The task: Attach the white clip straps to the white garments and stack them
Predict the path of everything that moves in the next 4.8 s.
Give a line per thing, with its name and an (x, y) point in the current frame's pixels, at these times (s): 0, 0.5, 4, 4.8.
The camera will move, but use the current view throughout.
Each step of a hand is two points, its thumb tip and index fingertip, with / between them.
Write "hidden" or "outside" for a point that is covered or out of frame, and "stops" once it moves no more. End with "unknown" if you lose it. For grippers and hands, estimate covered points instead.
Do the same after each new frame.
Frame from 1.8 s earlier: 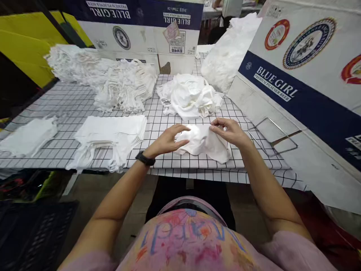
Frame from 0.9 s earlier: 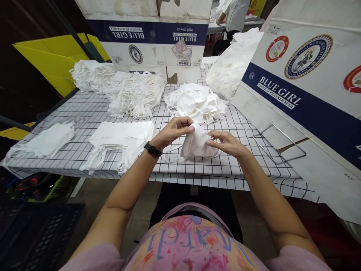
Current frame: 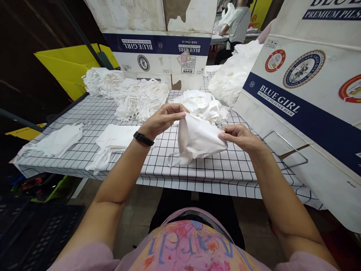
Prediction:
white camisole with clip straps: (200, 139) (204, 140) (211, 180) (201, 146)
left hand: (189, 115)/(185, 119) (193, 122)/(192, 124) (162, 149)/(153, 146) (199, 140)/(202, 137)
right hand: (219, 136)/(221, 142) (225, 120)/(226, 126) (264, 159)/(271, 147) (231, 143)/(229, 141)

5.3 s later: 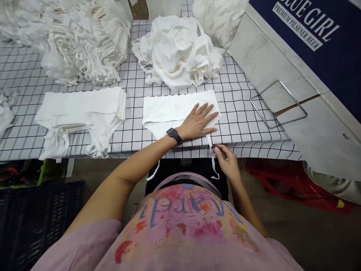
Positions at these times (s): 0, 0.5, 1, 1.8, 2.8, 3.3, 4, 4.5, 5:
left hand: (217, 132)/(220, 114) (217, 131)/(220, 114) (217, 130)/(219, 113) (218, 130)/(219, 113) (194, 119)/(197, 119) (195, 117)/(195, 118) (195, 112)/(195, 114) (196, 112)/(194, 117) (196, 111)/(194, 117)
right hand: (215, 148)/(211, 149) (216, 169)/(213, 171) (227, 192)/(222, 191) (243, 187)/(239, 179) (225, 140)/(221, 142) (211, 124)/(211, 127) (199, 114)/(199, 120) (199, 111)/(199, 116) (199, 111)/(199, 116)

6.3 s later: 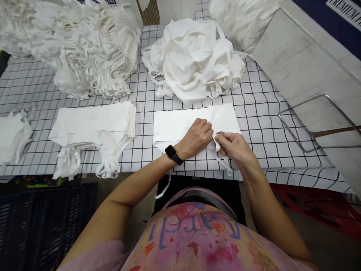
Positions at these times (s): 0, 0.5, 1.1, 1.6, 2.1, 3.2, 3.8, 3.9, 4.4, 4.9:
white camisole with clip straps: (196, 128) (199, 132) (196, 141) (195, 142) (193, 145) (190, 140) (196, 133) stops
left hand: (212, 131)/(208, 138) (184, 139)/(189, 137) (178, 160)/(177, 144) (175, 154)/(176, 143) (174, 155)/(176, 144) (184, 174)/(187, 178) (177, 139)/(179, 140) (176, 138)/(179, 139) (177, 137)/(178, 139) (178, 138)/(179, 142)
right hand: (213, 137)/(219, 145) (229, 167)/(229, 167) (167, 197)/(168, 199) (207, 234)/(200, 208) (200, 224)/(193, 210) (185, 173)/(184, 171) (182, 152)/(184, 156) (180, 149)/(184, 153) (178, 140)/(182, 145) (179, 140)/(183, 143)

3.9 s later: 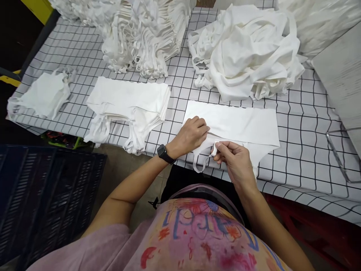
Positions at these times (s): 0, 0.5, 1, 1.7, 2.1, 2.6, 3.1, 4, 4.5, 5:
white camisole with clip straps: (232, 129) (231, 129) (232, 128) (231, 129) (230, 129) (232, 125) (227, 129) hidden hidden (222, 124)
bundle of loose white garments: (249, 50) (249, 50) (249, 50) (249, 50) (249, 50) (249, 50) (240, 54) hidden hidden outside
left hand: (206, 131)/(207, 133) (208, 130)/(208, 132) (210, 131)/(209, 136) (210, 132)/(208, 138) (211, 133)/(208, 138) (209, 135)/(205, 142) (201, 129)/(202, 136) unknown
right hand: (213, 143)/(214, 147) (212, 134)/(214, 140) (213, 133)/(214, 138) (211, 134)/(215, 139) (213, 134)/(215, 138) (209, 137)/(213, 144) (239, 77)/(263, 28) unknown

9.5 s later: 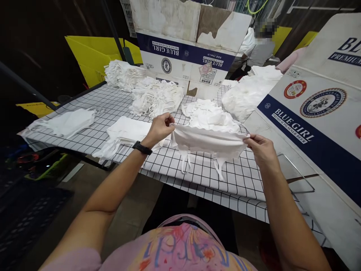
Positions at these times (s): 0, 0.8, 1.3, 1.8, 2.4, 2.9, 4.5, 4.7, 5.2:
white camisole with clip straps: (208, 143) (209, 116) (212, 118) (210, 156) (197, 158) (196, 157) (154, 166) (117, 146) (144, 133)
left hand: (172, 128)/(174, 124) (162, 96)/(166, 94) (157, 94)/(159, 93) (152, 123)/(155, 118) (171, 159)/(181, 158) (167, 165)/(183, 163) (92, 148)/(86, 146) (71, 125)/(64, 122) (115, 118)/(117, 115)
right hand: (243, 139)/(244, 137) (253, 109)/(256, 109) (262, 112)/(267, 109) unknown

